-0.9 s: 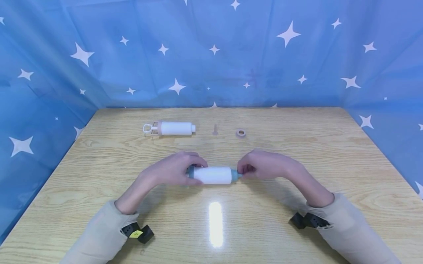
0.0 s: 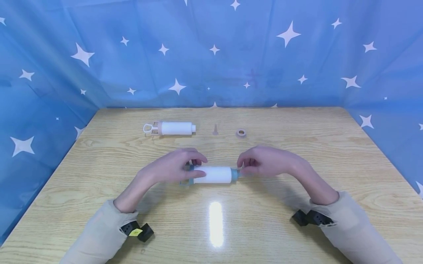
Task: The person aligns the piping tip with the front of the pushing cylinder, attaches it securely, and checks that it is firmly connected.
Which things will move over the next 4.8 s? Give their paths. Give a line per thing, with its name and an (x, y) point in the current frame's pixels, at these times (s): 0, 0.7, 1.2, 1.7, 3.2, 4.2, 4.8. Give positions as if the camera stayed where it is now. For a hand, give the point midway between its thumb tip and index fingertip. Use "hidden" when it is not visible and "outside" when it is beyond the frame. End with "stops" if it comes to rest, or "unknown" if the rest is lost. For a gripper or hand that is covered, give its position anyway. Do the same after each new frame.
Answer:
left hand: (211, 170) (210, 157) (210, 152) (213, 149) (217, 130) (225, 126) (226, 130)
right hand: (246, 171) (253, 154) (257, 143) (261, 136) (252, 133) (247, 139) (247, 142)

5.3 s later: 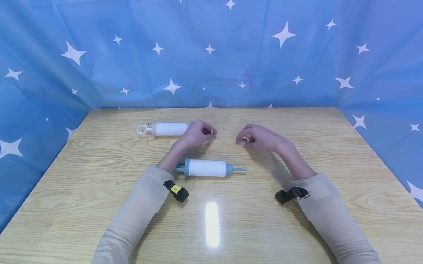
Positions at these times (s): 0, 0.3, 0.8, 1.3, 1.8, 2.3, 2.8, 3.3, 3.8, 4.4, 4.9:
slender pink piping tip: (213, 133) (212, 132) (208, 125) (208, 127) (212, 130) (217, 133) (219, 138) (217, 140) (212, 141) (223, 139) (226, 136)
pink coupler ring: (243, 140) (244, 141) (241, 141) (239, 137) (237, 135) (233, 133) (228, 131) (223, 135) stops
left hand: (220, 136) (220, 134) (217, 127) (217, 129) (220, 133) (223, 136) (222, 141) (223, 144) (221, 143) stops
right hand: (247, 144) (246, 144) (246, 142) (244, 138) (241, 136) (237, 135) (233, 134) (229, 138) (226, 143) (227, 140) (226, 138)

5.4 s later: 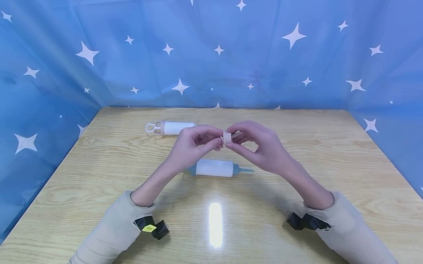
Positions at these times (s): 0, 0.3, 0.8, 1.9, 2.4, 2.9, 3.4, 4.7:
slender pink piping tip: (233, 136) (235, 139) (238, 142) (241, 146) (242, 145) (244, 144) stops
left hand: (228, 139) (229, 142) (228, 141) (228, 142) (229, 141) (227, 137) (218, 129) (195, 129)
right hand: (233, 142) (233, 144) (234, 146) (233, 148) (237, 144) (239, 142) (240, 140) (242, 139)

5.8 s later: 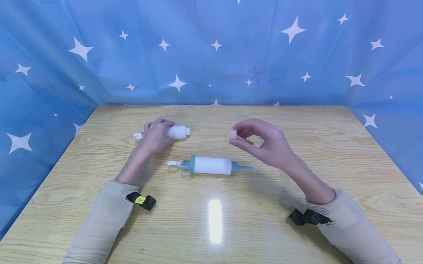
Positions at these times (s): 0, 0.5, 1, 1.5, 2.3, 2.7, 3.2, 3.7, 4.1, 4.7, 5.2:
white cylinder with pink plunger: (169, 132) (170, 135) (174, 131) (185, 132) (198, 138) (203, 140) stops
left hand: (178, 132) (181, 136) (185, 131) (196, 132) (208, 140) (213, 142) (213, 143) stops

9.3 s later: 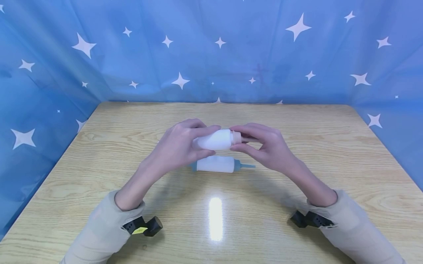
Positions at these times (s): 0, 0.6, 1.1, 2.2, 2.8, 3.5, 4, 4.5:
left hand: (221, 141) (221, 140) (221, 141) (222, 141) (223, 147) (223, 150) (223, 145) (223, 145)

